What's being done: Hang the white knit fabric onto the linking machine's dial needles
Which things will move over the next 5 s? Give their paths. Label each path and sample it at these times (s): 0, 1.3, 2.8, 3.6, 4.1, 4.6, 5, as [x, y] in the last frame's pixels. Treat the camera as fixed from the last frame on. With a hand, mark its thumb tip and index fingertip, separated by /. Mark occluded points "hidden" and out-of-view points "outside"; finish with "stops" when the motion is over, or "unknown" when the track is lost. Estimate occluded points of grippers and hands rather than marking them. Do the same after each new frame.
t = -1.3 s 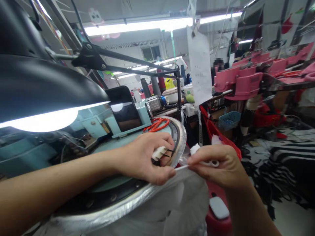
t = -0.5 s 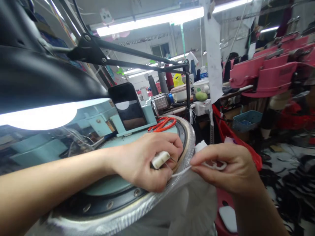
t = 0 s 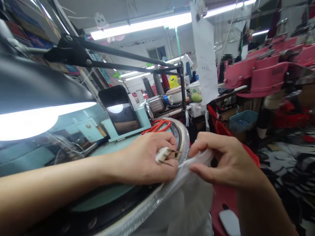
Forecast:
white knit fabric: [186, 203] outside outside outside outside outside outside
white-handled pronged tool: [166, 155] [155, 141] [39, 225] [41, 235] [45, 235] outside outside
left hand: [174, 167]/[164, 169] [179, 147]/[151, 154] [16, 230]/[52, 234] outside outside outside outside
right hand: [188, 165]/[190, 161] outside outside outside outside outside outside

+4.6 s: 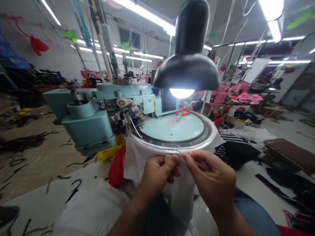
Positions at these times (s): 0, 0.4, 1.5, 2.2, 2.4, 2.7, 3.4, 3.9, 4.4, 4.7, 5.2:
white knit fabric: [177, 186] [185, 189] [194, 183] [200, 185] [204, 186] [206, 182] [218, 184] [217, 188] [211, 179] [218, 173] [213, 168]
white-handled pronged tool: [170, 156] [172, 158] [171, 159] [183, 156] [181, 159] [188, 155] [189, 160] [200, 156] [212, 130] [207, 124] [208, 124]
left hand: [177, 156]/[177, 173] [182, 159]/[182, 174] [181, 159]/[180, 170] [193, 156]/[190, 174] [193, 156]/[193, 169] [202, 154]/[199, 169] [201, 155]/[198, 169] [210, 154]/[207, 168] [223, 138]/[208, 136] [218, 138]/[207, 136] [210, 134]/[210, 134]
right hand: [186, 159]/[189, 162] [189, 158]/[187, 159] [194, 168]/[188, 160] [204, 156]/[204, 158] [206, 157]/[203, 156] [212, 151]/[212, 154] [212, 157]/[205, 155] [214, 146]/[216, 151] [216, 144]/[213, 145] [223, 145]/[217, 145] [219, 137]/[217, 138]

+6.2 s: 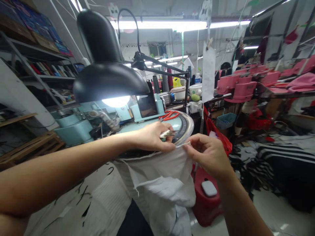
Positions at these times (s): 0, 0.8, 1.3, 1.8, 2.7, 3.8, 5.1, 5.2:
white knit fabric: [158, 190] [156, 192] [143, 195] [110, 201] [87, 196] [86, 193] [85, 196] [87, 196]
white-handled pronged tool: [166, 134] [168, 134] [172, 136] [94, 187] [86, 175] [86, 174] [90, 183] [91, 185]
left hand: [169, 146]/[169, 142] [172, 145]/[172, 142] [183, 138]/[171, 138] [104, 170]/[103, 166] [92, 162]/[96, 157] [89, 164]/[95, 159] [91, 170]/[104, 165] [94, 170]/[105, 165]
right hand: [184, 145]/[185, 147] [179, 150]/[180, 153] [144, 195]/[142, 184] [122, 200]/[125, 192] [97, 192]/[102, 190] [100, 181]/[101, 181] [109, 171]/[109, 180] [110, 172]/[112, 182]

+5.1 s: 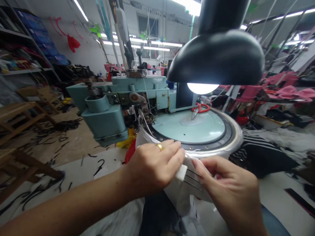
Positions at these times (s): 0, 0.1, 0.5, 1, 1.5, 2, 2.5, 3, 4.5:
white knit fabric: [181, 190] [182, 190] [191, 190] [191, 188] [190, 199] [197, 196] [201, 195] [201, 197] [190, 196]
white-handled pronged tool: [186, 176] [188, 177] [193, 182] [194, 173] [196, 183] [194, 163] [206, 174] [202, 179] [209, 176]
left hand: [182, 161]/[185, 155] [183, 161]/[186, 155] [188, 163]/[191, 160] [190, 159]/[191, 152] [191, 165]/[195, 156] [196, 156]/[196, 155] [202, 161]/[206, 157] [198, 160]/[206, 157] [209, 159]/[212, 158]
right hand: [194, 161]/[193, 170] [196, 162]/[196, 172] [207, 175]/[204, 173] [211, 169]/[209, 172] [204, 163]/[203, 167] [212, 162]/[206, 163] [215, 162]/[212, 161] [213, 163]/[213, 162] [212, 160]/[207, 160]

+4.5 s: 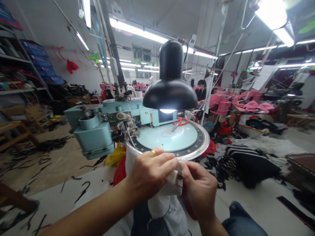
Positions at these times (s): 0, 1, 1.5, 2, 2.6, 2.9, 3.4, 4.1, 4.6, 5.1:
white knit fabric: [161, 198] [159, 183] outside outside [154, 225] [149, 224] [157, 202] [161, 211] [150, 221] [147, 225]
white-handled pronged tool: [175, 178] [142, 181] outside outside outside outside [158, 173] [154, 169] [160, 174] [158, 174]
left hand: [175, 164]/[179, 163] [148, 168]/[146, 166] outside outside outside outside [179, 175]/[178, 176] [172, 165]/[174, 170] [162, 166]/[167, 165] [162, 167]/[166, 166]
right hand: [181, 165]/[179, 166] [173, 228]/[176, 215] outside unknown

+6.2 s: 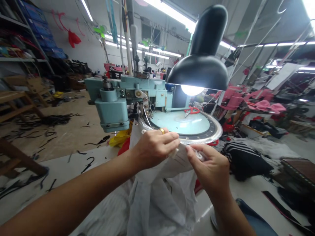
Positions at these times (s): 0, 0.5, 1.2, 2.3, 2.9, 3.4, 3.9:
white-handled pronged tool: [174, 153] [176, 153] [174, 153] hidden [179, 133] [183, 134] [189, 136]
right hand: [189, 148]/[188, 148] [189, 148]/[189, 149] [188, 148]/[185, 149] [184, 151]/[181, 149] [188, 150]/[187, 150] [192, 148]/[192, 149] [198, 147]/[197, 148]

